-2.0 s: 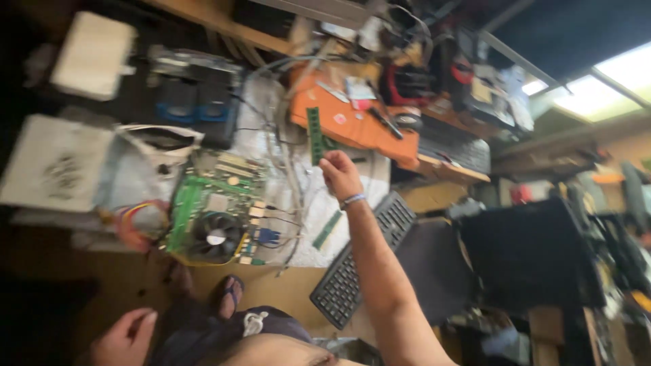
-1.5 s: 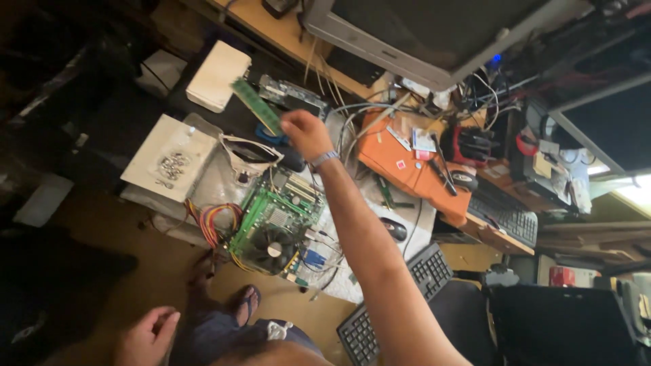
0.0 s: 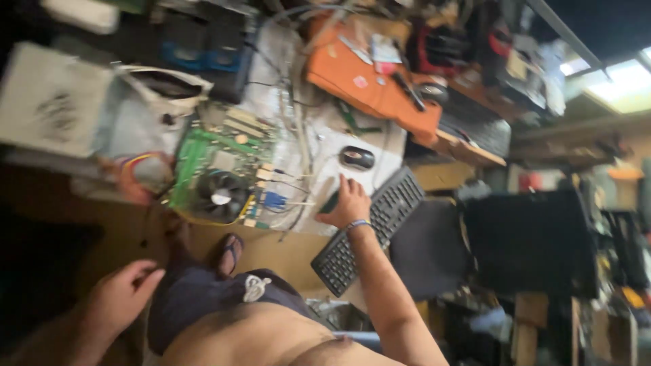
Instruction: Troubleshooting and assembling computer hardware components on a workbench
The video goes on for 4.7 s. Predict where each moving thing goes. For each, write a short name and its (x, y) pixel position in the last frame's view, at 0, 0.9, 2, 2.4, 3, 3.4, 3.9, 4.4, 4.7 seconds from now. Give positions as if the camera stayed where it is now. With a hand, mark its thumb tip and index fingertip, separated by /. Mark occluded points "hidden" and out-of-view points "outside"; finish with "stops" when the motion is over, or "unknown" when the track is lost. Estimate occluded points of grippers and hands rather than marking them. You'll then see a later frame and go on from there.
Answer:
green RAM stick with white labels: (330, 202) (259, 260) (194, 228) (177, 177) (176, 178) (176, 180) (180, 179) (190, 170) (190, 171)
left hand: (158, 276)/(155, 266) (202, 249)/(220, 242) (211, 245)/(203, 251) (160, 220)/(163, 229) (176, 204)/(177, 213) (177, 203)/(177, 214) (182, 199)/(181, 221) (186, 195)/(184, 217) (186, 195)/(185, 218)
right hand: (318, 219)/(343, 174) (315, 224)/(219, 212) (228, 199)/(224, 197) (200, 145)/(206, 147) (192, 149)/(201, 152) (197, 150)/(203, 151) (191, 150)/(201, 148) (205, 139)/(206, 135) (201, 140)/(209, 133)

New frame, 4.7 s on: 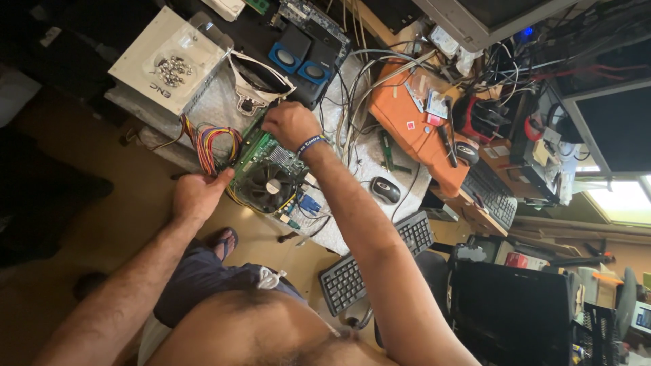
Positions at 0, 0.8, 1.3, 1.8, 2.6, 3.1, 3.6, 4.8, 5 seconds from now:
green RAM stick with white labels: (249, 151) (249, 151) (251, 150) (254, 149) (255, 147) (251, 150) (251, 150) (243, 167) (243, 167)
right hand: (260, 129)/(268, 125) (256, 133)/(269, 125) (253, 136)/(268, 124) (252, 134)/(264, 119) (250, 134)/(264, 115) (246, 135)/(259, 120) (247, 137)/(260, 121) (234, 166)/(249, 149) (234, 168)/(244, 149)

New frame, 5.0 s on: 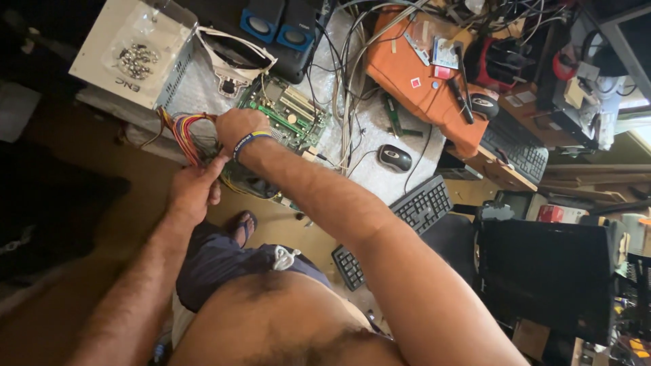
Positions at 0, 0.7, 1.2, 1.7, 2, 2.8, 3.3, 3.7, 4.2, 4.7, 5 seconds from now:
green RAM stick with white labels: (228, 157) (216, 158) (210, 151) (213, 145) (213, 145) (213, 145) (213, 145) (213, 145) (227, 153) stops
bundle of multicolored power wires: (188, 132) (188, 132) (193, 131) (202, 134) (196, 132) (189, 101) (205, 100) (189, 113) (188, 119) stops
black power cable: hidden hidden hidden (228, 120) (219, 96) (211, 114) (211, 131) (185, 134) (173, 146) stops
left hand: (224, 158)/(216, 178) (217, 154)/(219, 174) (205, 162)/(190, 173) (215, 166)/(204, 160) (210, 162)/(191, 153) (193, 108)/(176, 106) (207, 99)/(204, 93) (185, 148)/(155, 121) (212, 165)/(217, 185) (223, 159)/(218, 182) (220, 157)/(218, 181)
right hand: (223, 157)/(231, 135) (223, 157)/(237, 135) (224, 133)/(235, 125) (210, 109)/(223, 110) (203, 91)/(209, 87) (209, 102)/(214, 117) (216, 88)/(216, 98) (196, 106)/(206, 113) (226, 146)/(231, 129) (228, 145)/(238, 130) (229, 147)/(239, 132)

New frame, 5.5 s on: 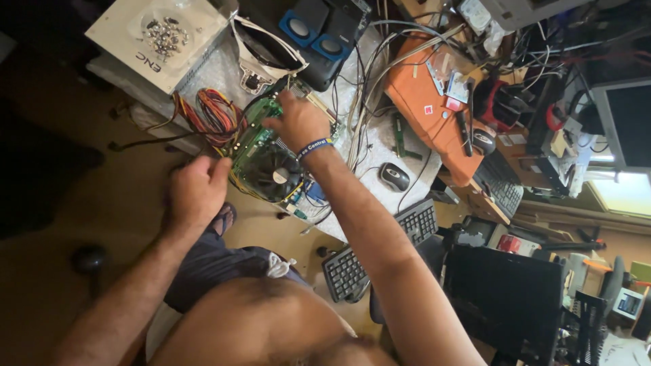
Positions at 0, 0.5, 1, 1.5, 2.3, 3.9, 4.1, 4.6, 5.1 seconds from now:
green RAM stick with white labels: (251, 145) (255, 138) (249, 138) (251, 138) (270, 138) stops
left hand: (228, 161)/(217, 173) (236, 161)/(222, 174) (237, 161)/(229, 169) (231, 164)/(218, 163) (220, 166)/(222, 162) (132, 258)/(127, 248) (144, 265)/(141, 256) (147, 239)/(146, 229) (141, 51)/(139, 38)
right hand: (259, 126)/(278, 105) (266, 109)/(270, 106) (261, 114)/(268, 107) (265, 110)/(274, 103) (358, 221)/(358, 216) (372, 144)/(372, 144) (367, 142)/(371, 142) (378, 144)/(382, 136) (356, 214)/(360, 212)

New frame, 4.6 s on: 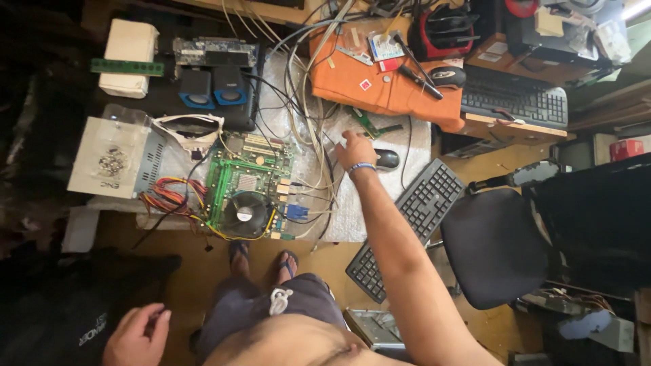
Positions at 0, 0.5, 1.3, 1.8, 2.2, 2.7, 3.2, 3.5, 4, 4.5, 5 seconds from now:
left hand: (165, 312)/(162, 305) (76, 189)/(72, 182) (122, 202)/(93, 154) (123, 194)/(104, 175) (128, 196)/(111, 179) (134, 196)/(105, 175) (125, 195)/(99, 176) stops
right hand: (339, 145)/(343, 135) (355, 216)/(360, 212) (349, 229)/(353, 221) (349, 232)/(355, 222) stops

